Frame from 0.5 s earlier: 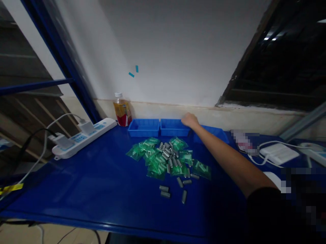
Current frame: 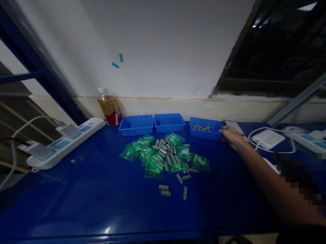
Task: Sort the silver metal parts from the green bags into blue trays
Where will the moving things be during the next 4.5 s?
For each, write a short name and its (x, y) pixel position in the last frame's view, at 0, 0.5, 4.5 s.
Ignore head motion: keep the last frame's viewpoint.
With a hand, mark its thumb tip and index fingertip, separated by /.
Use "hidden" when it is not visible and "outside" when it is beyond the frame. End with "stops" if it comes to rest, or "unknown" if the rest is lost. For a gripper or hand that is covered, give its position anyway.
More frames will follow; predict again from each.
blue plastic tray: (207, 129) (202, 130) (200, 124)
right hand: (216, 129)/(221, 131) (217, 134)/(221, 133) (219, 123)/(218, 123)

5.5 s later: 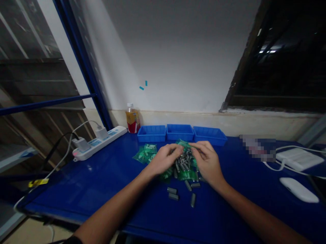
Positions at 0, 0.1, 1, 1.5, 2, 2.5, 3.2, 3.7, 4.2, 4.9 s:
green bag of parts: (184, 146) (185, 148) (185, 137) (193, 139) (167, 132) hidden hidden hidden hidden hidden
green bag of parts: hidden hidden hidden hidden (183, 147) (183, 147) (183, 147) (183, 147) (189, 155) (183, 151)
left hand: (183, 148)/(185, 154) (181, 141)/(183, 152) (186, 137)/(186, 142) (186, 143)/(188, 140) (165, 134)/(165, 131) (158, 131)/(158, 126) (168, 138)/(171, 135) (171, 145)/(174, 141) (172, 144)/(173, 144) (180, 149)/(184, 144)
right hand: (193, 149)/(189, 146) (192, 152)/(185, 149) (192, 149)/(185, 142) (194, 140)/(189, 139) (188, 150)/(183, 141) (190, 140)/(191, 135) (192, 138)/(192, 134) (198, 144)/(197, 140) (191, 150)/(192, 151) (189, 142)/(185, 149)

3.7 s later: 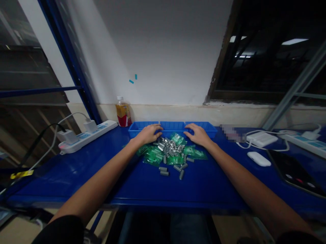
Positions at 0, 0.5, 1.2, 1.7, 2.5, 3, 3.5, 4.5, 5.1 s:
green bag of parts: (178, 139) (177, 139) (171, 132) (169, 129) (144, 123) hidden hidden hidden hidden
silver metal cylinder: hidden hidden hidden hidden hidden hidden hidden (167, 136) (174, 125)
left hand: (161, 134)/(164, 130) (162, 132)/(163, 132) (169, 134)/(172, 130) (166, 129)/(167, 129) (140, 124)/(144, 122) (158, 133)/(160, 134) (159, 140)/(162, 140) (166, 134)/(166, 139) (158, 144)/(158, 144)
right hand: (185, 132)/(184, 129) (179, 137)/(179, 139) (176, 127)/(173, 135) (175, 136)/(169, 129) (172, 140)/(170, 130) (170, 142)/(168, 137) (170, 143)/(167, 138) (169, 139)/(169, 135) (176, 126)/(177, 127)

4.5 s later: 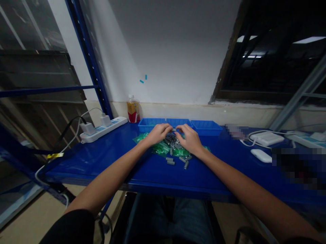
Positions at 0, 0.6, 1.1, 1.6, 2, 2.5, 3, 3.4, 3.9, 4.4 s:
silver metal cylinder: (174, 129) (180, 122) hidden hidden hidden hidden hidden hidden hidden hidden
silver metal cylinder: hidden hidden hidden (175, 138) (176, 137) (175, 137) (174, 131) (176, 124) hidden hidden
left hand: (173, 128)/(173, 133) (165, 138)/(165, 138) (166, 134)/(167, 134) (171, 136)/(175, 136) (173, 137)/(174, 139) (174, 138)/(176, 135) (170, 134)/(169, 139) (157, 136)/(161, 134) (173, 135)/(177, 132) (181, 133)/(187, 127)
right hand: (176, 133)/(176, 129) (183, 122)/(183, 124) (175, 134)/(174, 131) (177, 140)/(176, 141) (175, 142)/(176, 138) (179, 136)/(179, 142) (176, 131)/(177, 132) (175, 123)/(179, 126) (179, 139)/(179, 134) (188, 132)/(188, 138)

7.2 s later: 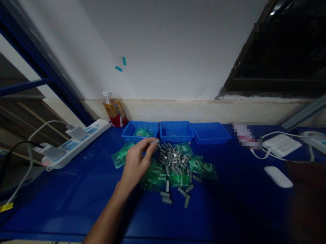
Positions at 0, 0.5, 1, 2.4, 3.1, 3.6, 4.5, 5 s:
silver metal cylinder: (157, 142) (160, 125) hidden (170, 131) stops
green bag of parts: (196, 163) (196, 163) (196, 163) (196, 163) (178, 156) (182, 153) (141, 131) (141, 131)
left hand: (156, 143)/(158, 139) (163, 128)/(163, 127) (170, 154)/(168, 166) (132, 152)/(128, 151) (170, 168)/(177, 165) (171, 166)/(176, 163) (132, 134)/(135, 132) (135, 153)/(131, 147)

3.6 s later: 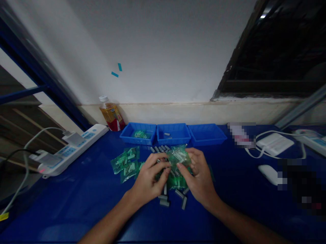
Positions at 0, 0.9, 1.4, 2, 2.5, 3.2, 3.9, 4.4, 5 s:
green bag of parts: (178, 157) (138, 136) (138, 136) (138, 136) (138, 136) hidden hidden hidden hidden
green bag of parts: (132, 154) (132, 154) (131, 156) (172, 169) (170, 156) (140, 134) (140, 134) (140, 134) hidden
green bag of parts: (119, 163) (119, 163) (119, 163) (119, 163) (119, 163) (119, 163) (126, 158) (124, 154) (182, 163)
left hand: (167, 170)/(173, 167) (129, 139)/(132, 136) (133, 157)/(129, 151) (161, 171)/(164, 173) (161, 150)/(163, 156) (126, 148)/(127, 142) (129, 159)/(127, 153) (127, 153)/(123, 149) (167, 156)/(168, 153)
right hand: (180, 164)/(185, 151) (175, 171)/(171, 167) (174, 173)/(170, 171) (173, 167)/(175, 169) (179, 170)/(170, 169) (172, 182)/(167, 180) (167, 200)/(163, 196) (163, 216)/(158, 208) (181, 162)/(178, 160)

